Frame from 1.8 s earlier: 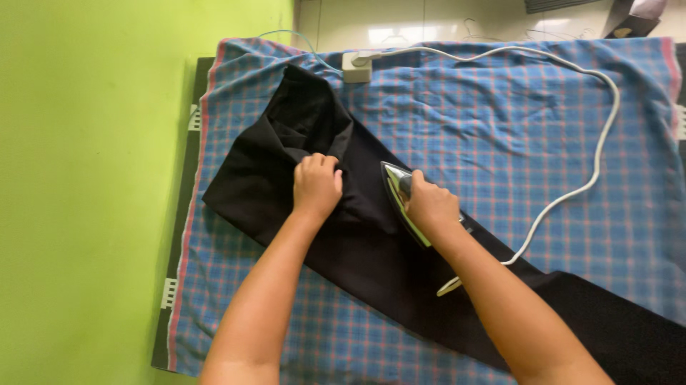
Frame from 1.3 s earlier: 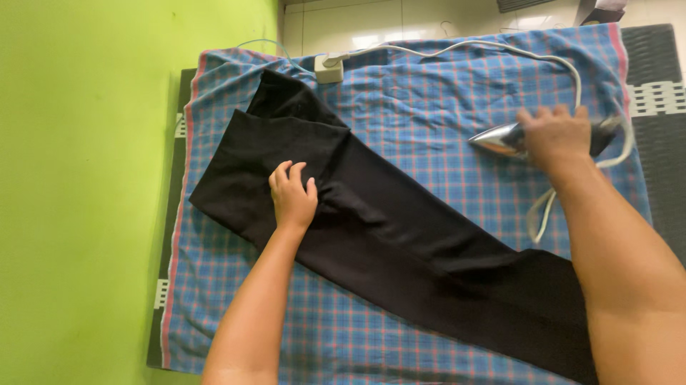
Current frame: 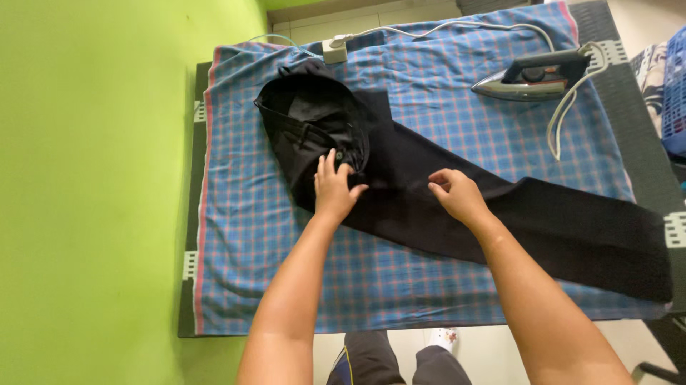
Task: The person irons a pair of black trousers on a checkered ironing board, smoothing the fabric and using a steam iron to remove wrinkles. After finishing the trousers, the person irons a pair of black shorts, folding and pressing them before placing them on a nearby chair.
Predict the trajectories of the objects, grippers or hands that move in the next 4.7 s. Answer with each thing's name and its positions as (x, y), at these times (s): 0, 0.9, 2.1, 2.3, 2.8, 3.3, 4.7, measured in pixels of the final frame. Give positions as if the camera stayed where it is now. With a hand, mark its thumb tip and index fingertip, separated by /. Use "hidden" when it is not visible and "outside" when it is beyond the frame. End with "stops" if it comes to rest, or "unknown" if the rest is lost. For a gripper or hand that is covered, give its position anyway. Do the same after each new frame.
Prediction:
black trousers: (423, 192) (458, 198) (441, 201) (445, 198) (454, 216) (454, 214) (461, 192)
left hand: (359, 187)/(349, 173) (346, 177)/(346, 173) (364, 192)/(369, 191) (364, 200)/(352, 193) (439, 220)/(434, 206) (499, 249)/(499, 235) (407, 221)/(407, 219)
right hand: (431, 186)/(432, 180) (437, 185)/(457, 173) (458, 208)/(455, 206) (450, 208)/(447, 206) (512, 192)/(511, 190) (541, 196)/(535, 196) (651, 221)/(666, 206)

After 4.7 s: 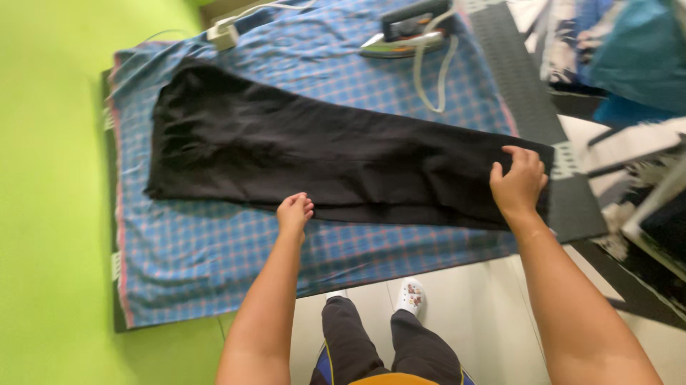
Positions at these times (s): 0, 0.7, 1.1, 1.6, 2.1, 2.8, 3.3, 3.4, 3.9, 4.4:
black trousers: (338, 160) (376, 163) (315, 150) (258, 151) (291, 155) (283, 152) (272, 150) (266, 150) (266, 154) (258, 148)
left hand: (302, 196)/(305, 194) (200, 195)/(204, 204) (185, 172)/(184, 175) (175, 129)/(176, 120) (200, 131)/(200, 118) (192, 136)/(196, 135) (163, 165)/(165, 169) (159, 165)/(159, 167) (166, 161)/(164, 171) (164, 160)/(156, 164)
right hand: (496, 165)/(506, 149) (259, 172)/(257, 167) (219, 156)/(219, 153) (169, 146)/(167, 110) (170, 106)/(179, 105) (165, 96)/(173, 94) (148, 155)/(154, 147) (152, 147)/(159, 140) (159, 154)/(165, 142) (160, 166)/(158, 152)

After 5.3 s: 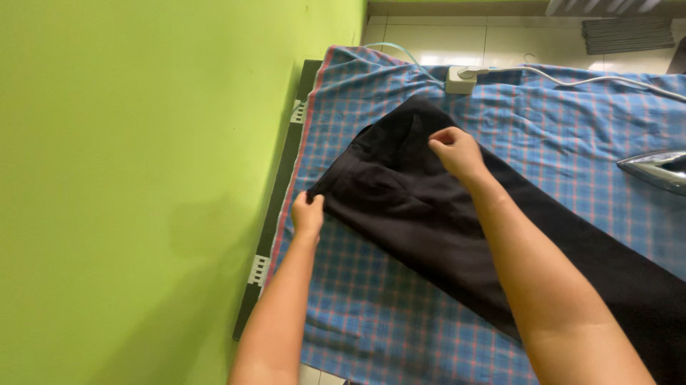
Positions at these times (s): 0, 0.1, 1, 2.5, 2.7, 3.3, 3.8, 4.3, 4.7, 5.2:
black trousers: (482, 235) (477, 227) (486, 232) (471, 229) (464, 226) (469, 213) (429, 187) (449, 226) (414, 207) (413, 203)
left hand: (320, 195)/(316, 191) (316, 198)/(313, 198) (336, 205)/(333, 202) (341, 207)/(330, 203) (341, 208)/(329, 203) (332, 200)/(330, 198) (272, 140)/(254, 123) (367, 247)/(368, 248) (386, 252)/(391, 251) (381, 239)/(382, 241)
right hand: (431, 142)/(434, 138) (445, 133)/(451, 130) (454, 74)/(455, 71) (402, 95)/(397, 82) (402, 70)/(403, 66) (418, 99)/(425, 84) (377, 29)/(385, 14) (442, 245)/(443, 239) (481, 300)/(477, 283) (497, 307)/(494, 302)

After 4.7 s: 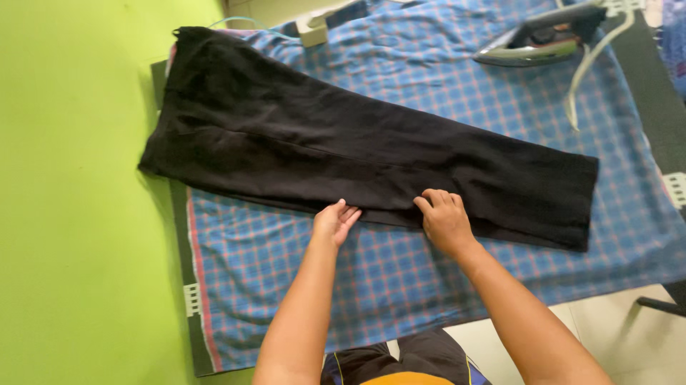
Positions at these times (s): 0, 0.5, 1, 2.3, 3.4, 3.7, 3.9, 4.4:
black trousers: (359, 150) (361, 145) (371, 156) (380, 166) (367, 155) (360, 154) stops
steam iron with white cord: (541, 38) (541, 38) (541, 38) (541, 38) (541, 38) (541, 38) (541, 27) (455, 74)
left hand: (341, 201)/(346, 199) (331, 191)/(334, 192) (378, 205)/(381, 214) (407, 216)/(410, 222) (465, 160)/(467, 128) (465, 165)/(460, 130) (467, 167)/(470, 132) (421, 164)/(420, 153)
right hand: (427, 213)/(417, 199) (442, 214)/(437, 211) (566, 197)/(578, 192) (589, 178)/(605, 174) (519, 153)/(533, 125) (522, 62)/(528, 34) (525, 27)/(525, 10) (439, 85)/(450, 66)

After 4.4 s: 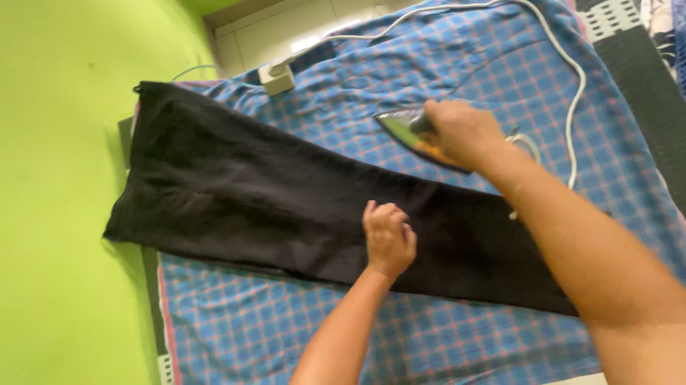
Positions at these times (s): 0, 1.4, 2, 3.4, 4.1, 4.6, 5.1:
black trousers: (322, 214) (322, 214) (322, 214) (322, 214) (322, 214) (322, 214) (387, 202)
steam iron with white cord: (434, 137) (459, 204) (434, 243) (512, 266) (568, 232) (565, 221) (329, 250)
left hand: (408, 226)/(405, 215) (345, 237)/(323, 208) (340, 233)/(328, 206) (377, 245)/(360, 214) (442, 260)/(431, 228) (386, 260)/(373, 243) (276, 250)/(281, 246)
right hand: (420, 140)/(433, 118) (434, 193)/(460, 181) (410, 250)/(419, 225) (496, 263)/(513, 248) (544, 234)/(563, 211) (540, 215)/(564, 193) (305, 254)/(318, 233)

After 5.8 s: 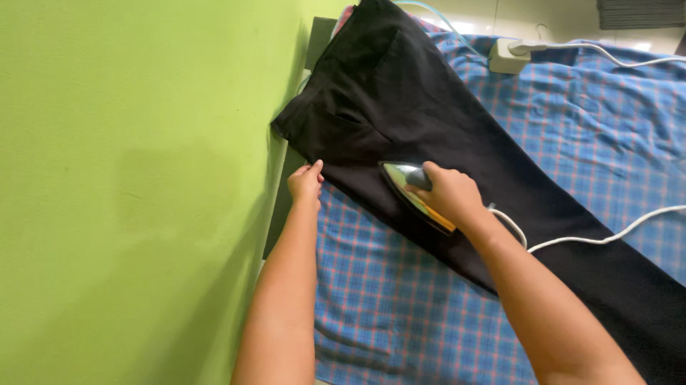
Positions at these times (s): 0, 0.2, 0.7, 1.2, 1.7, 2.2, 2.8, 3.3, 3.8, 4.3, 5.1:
black trousers: (477, 198) (475, 188) (469, 189) (438, 193) stops
steam iron with white cord: (427, 195) (383, 186) (393, 199) (424, 100) (407, 60) (450, 50) (487, 153) (497, 167) (553, 199) (679, 254) outside
left hand: (321, 161)/(319, 172) (319, 159)/(318, 169) (314, 155)/(307, 157) (392, 145)/(384, 113) (392, 146)/(381, 114) (393, 145)/(382, 111) (386, 151)/(378, 119) (387, 155)/(379, 124) (380, 157)/(370, 126) (451, 257)/(457, 239) (578, 365)/(587, 362)
right hand: (404, 188)/(423, 177) (359, 179)/(380, 167) (372, 197)/(389, 186) (409, 80)/(431, 72) (395, 37)/(417, 29) (442, 20)/(469, 15) (479, 135)/(506, 136) (490, 153)/(512, 151) (546, 184)/(567, 180) outside (678, 282)/(680, 275)

